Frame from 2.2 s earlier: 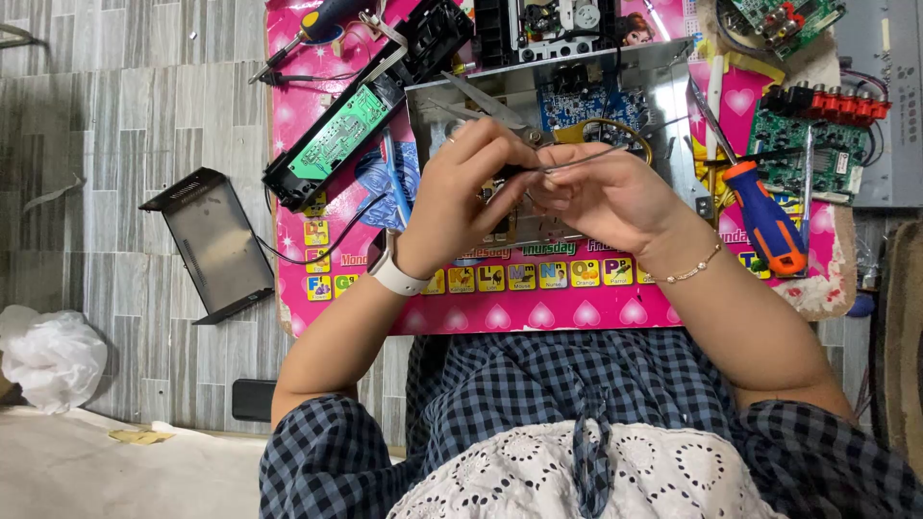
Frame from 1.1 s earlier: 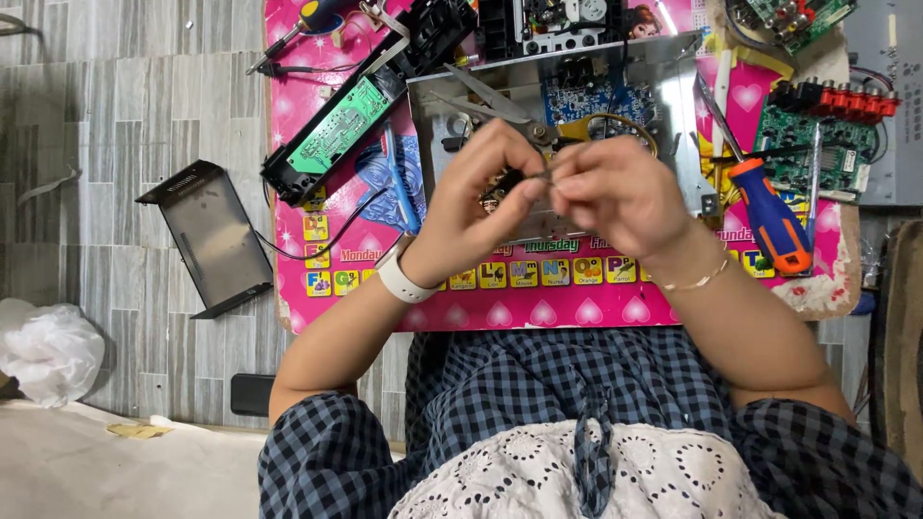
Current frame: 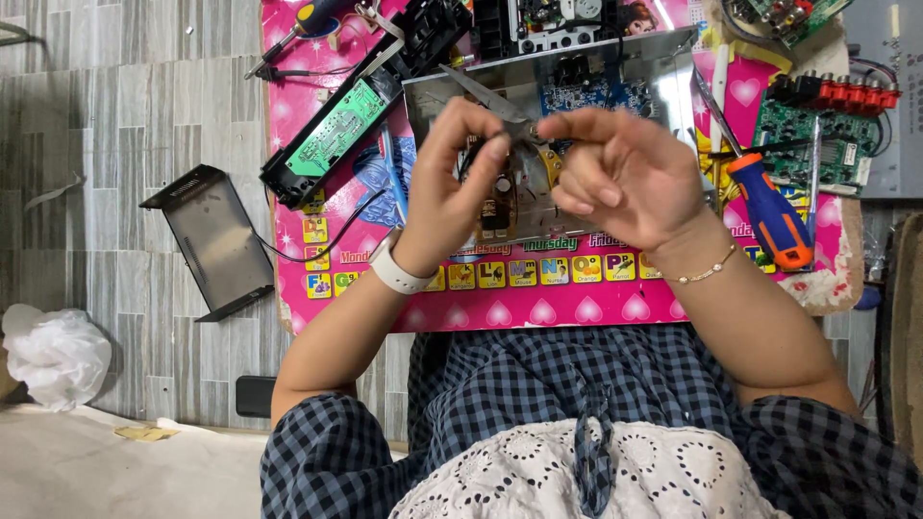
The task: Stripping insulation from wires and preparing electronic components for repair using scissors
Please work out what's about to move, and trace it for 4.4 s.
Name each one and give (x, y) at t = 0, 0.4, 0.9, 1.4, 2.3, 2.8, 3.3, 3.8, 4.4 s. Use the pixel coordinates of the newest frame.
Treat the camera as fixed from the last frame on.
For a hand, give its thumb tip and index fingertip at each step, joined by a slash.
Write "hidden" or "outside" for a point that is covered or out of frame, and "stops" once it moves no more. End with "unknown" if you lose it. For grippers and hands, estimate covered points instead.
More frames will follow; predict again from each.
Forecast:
thin black wire: (512, 134) (468, 98) (539, 166) (553, 160) (527, 147) (550, 169) (536, 149) (522, 145) (536, 144)
left hand: (503, 137)/(504, 143) (462, 104)/(464, 105) (531, 175)/(526, 176) (540, 165)/(543, 154) (517, 166)/(511, 168) (534, 186)/(539, 166) (529, 162)/(528, 167) (512, 150)/(529, 160) (531, 164)/(531, 124)
right hand: (619, 113)/(548, 126) (682, 89)/outside (542, 166)/(544, 165) (554, 166)/(555, 175) (541, 155)/(544, 162) (569, 174)/(540, 178) (535, 159)/(545, 160) (545, 166)/(548, 184) (570, 149)/(578, 153)

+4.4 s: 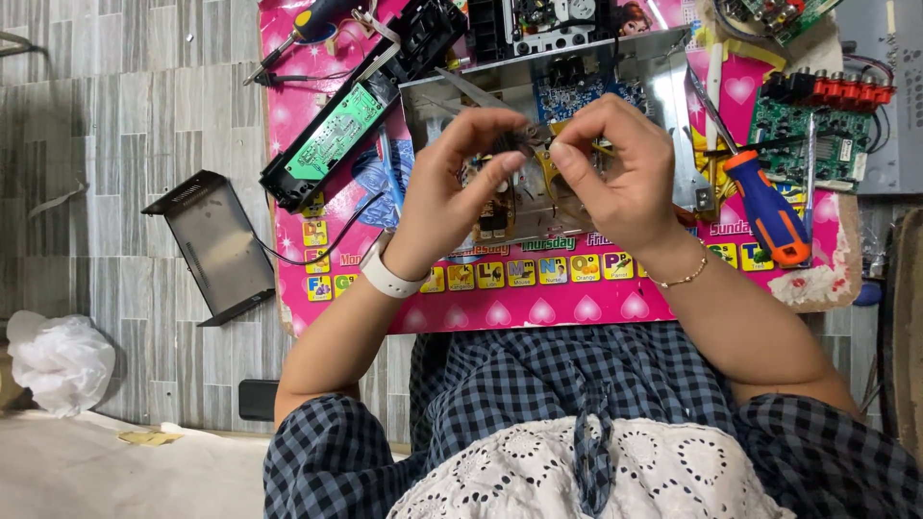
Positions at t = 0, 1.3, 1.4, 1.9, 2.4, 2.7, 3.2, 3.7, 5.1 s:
yellow-handled scissors: (541, 137) (530, 143) (529, 144) (573, 98) (492, 156) (513, 148) (640, 52) (500, 159) (494, 151)
thin black wire: (525, 144) (340, 55) (353, 56) (354, 60) (365, 52) (327, 61) (315, 58) (371, 60) (434, 76)
left hand: (521, 164)/(520, 124) (332, 63)/(338, 34) (346, 72)/(352, 47) (344, 63)/(340, 51) (370, 69)/(348, 50) (318, 56)/(303, 43) (300, 54)/(289, 43) (380, 70)/(355, 54) (432, 98)/(425, 80)
right hand: (559, 148)/(566, 152) (566, 197)/(587, 144) (564, 194)/(586, 144) (599, 104)/(571, 143) (518, 197)/(531, 212) (543, 197)/(534, 197) (638, 118)/(599, 97) (529, 205)/(535, 213) (517, 180)/(524, 211)

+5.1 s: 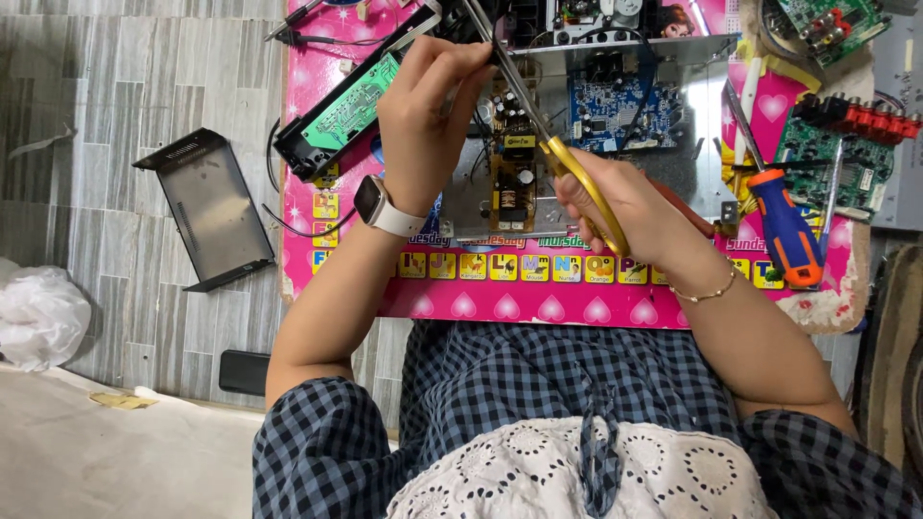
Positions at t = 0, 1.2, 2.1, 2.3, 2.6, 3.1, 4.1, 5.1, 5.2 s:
yellow-handled scissors: (544, 134) (688, 49) (576, 109) (572, 102) stops
thin black wire: (493, 46) (492, 51) (479, 46) (512, 76) (545, 101) (587, 136) (488, 57) (620, 152) (605, 152)
left hand: (487, 70)/(485, 49) (494, 70)/(494, 35) (469, 63)/(472, 47) (504, 88)/(509, 74) (539, 111)/(541, 100) (582, 148)/(588, 126) (474, 66)/(487, 57) (591, 170)/(625, 131) (587, 163)/(610, 126)
right hand: (563, 168)/(560, 201) (665, 94)/(637, 86) (601, 152)/(630, 135) (599, 141)/(621, 101) (558, 187)/(551, 172) (577, 142)/(583, 154) (613, 156)/(628, 174) (614, 157)/(622, 161) (604, 165)/(617, 172)

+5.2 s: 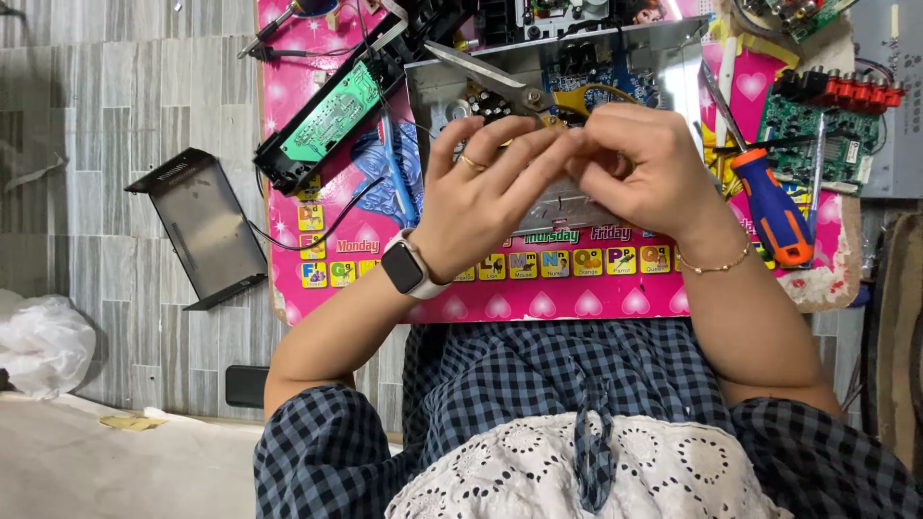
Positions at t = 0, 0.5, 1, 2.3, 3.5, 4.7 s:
thin black wire: (574, 150) (557, 147) (555, 154) (544, 146) (556, 157) (548, 152)
left hand: (556, 161)/(574, 124) (543, 156)/(537, 158) (540, 162)/(539, 166) (537, 151)/(534, 151) (549, 166)/(544, 165) (538, 160)/(532, 159)
right hand: (576, 162)/(588, 168) (561, 153)/(569, 137) (564, 147)/(569, 147) (580, 148)/(577, 103) (560, 147)/(573, 159) (555, 165)/(568, 119)

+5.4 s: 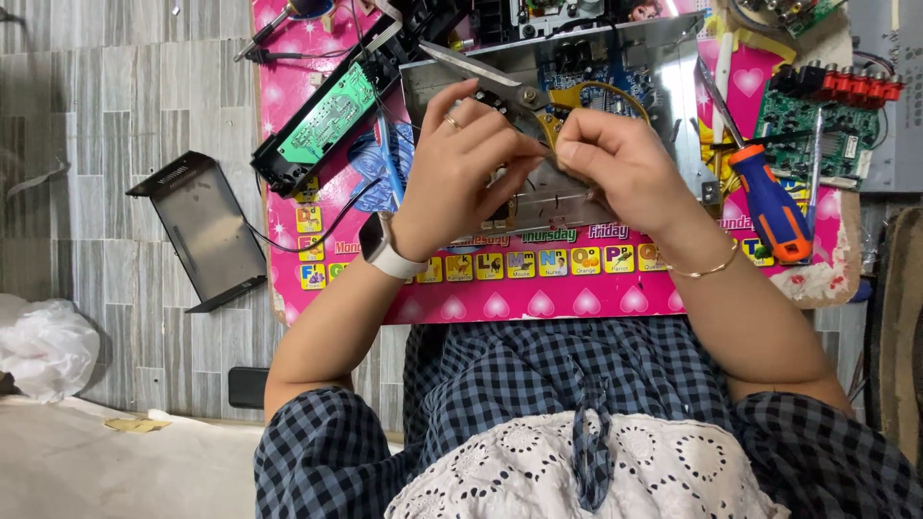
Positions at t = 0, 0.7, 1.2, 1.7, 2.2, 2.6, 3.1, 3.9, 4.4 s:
thin black wire: (549, 153) (550, 152) (540, 173) (554, 151) (551, 162) (530, 164) (541, 158) (558, 157) (565, 160)
left hand: (534, 156)/(533, 154) (538, 150)/(538, 148) (534, 171)/(530, 174) (550, 151)/(544, 157) (534, 167)/(533, 175) (521, 155)/(520, 173) (513, 156)/(515, 172) (531, 175)/(526, 174) (540, 179)/(532, 174)
right hand: (566, 149)/(565, 167) (571, 156)/(573, 168) (546, 172)/(547, 167) (573, 140)/(562, 162) (563, 153)/(568, 144) (565, 161)/(575, 135) (568, 146)/(569, 150) (588, 146)/(592, 171) (597, 126)/(588, 163)

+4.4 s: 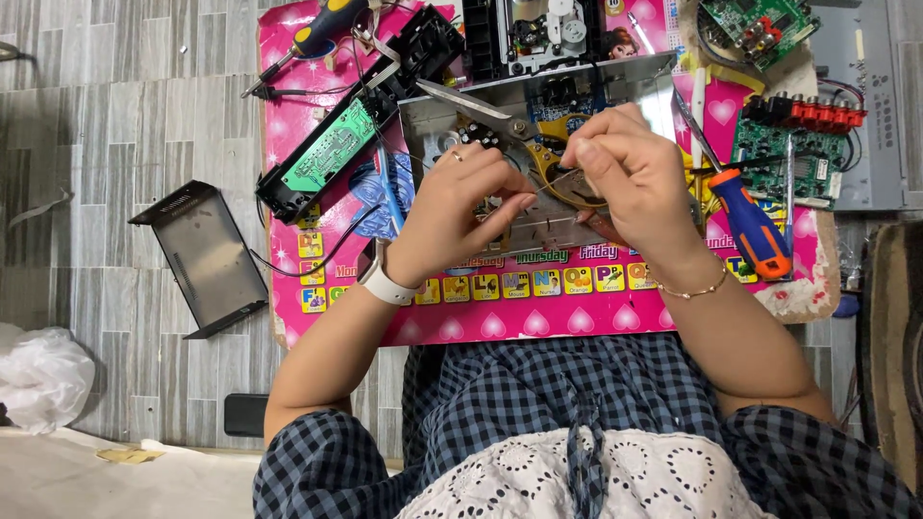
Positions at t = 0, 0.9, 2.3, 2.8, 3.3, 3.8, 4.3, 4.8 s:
thin black wire: (551, 180) (547, 183) (513, 181) (537, 177) (531, 179) (540, 184) (490, 160) (482, 154)
left hand: (528, 199)/(520, 195) (520, 198)/(512, 200) (499, 184)/(492, 189) (505, 191)/(497, 196) (508, 191)/(497, 194) (510, 202)/(499, 205) (481, 171)/(475, 170) (467, 161)/(464, 159)
right hand: (580, 149)/(573, 183) (577, 172)/(591, 182) (604, 170)/(630, 101) (606, 140)/(619, 150) (651, 112)/(656, 127) (670, 97)/(674, 145) (639, 96)/(631, 63) (615, 104)/(619, 94)

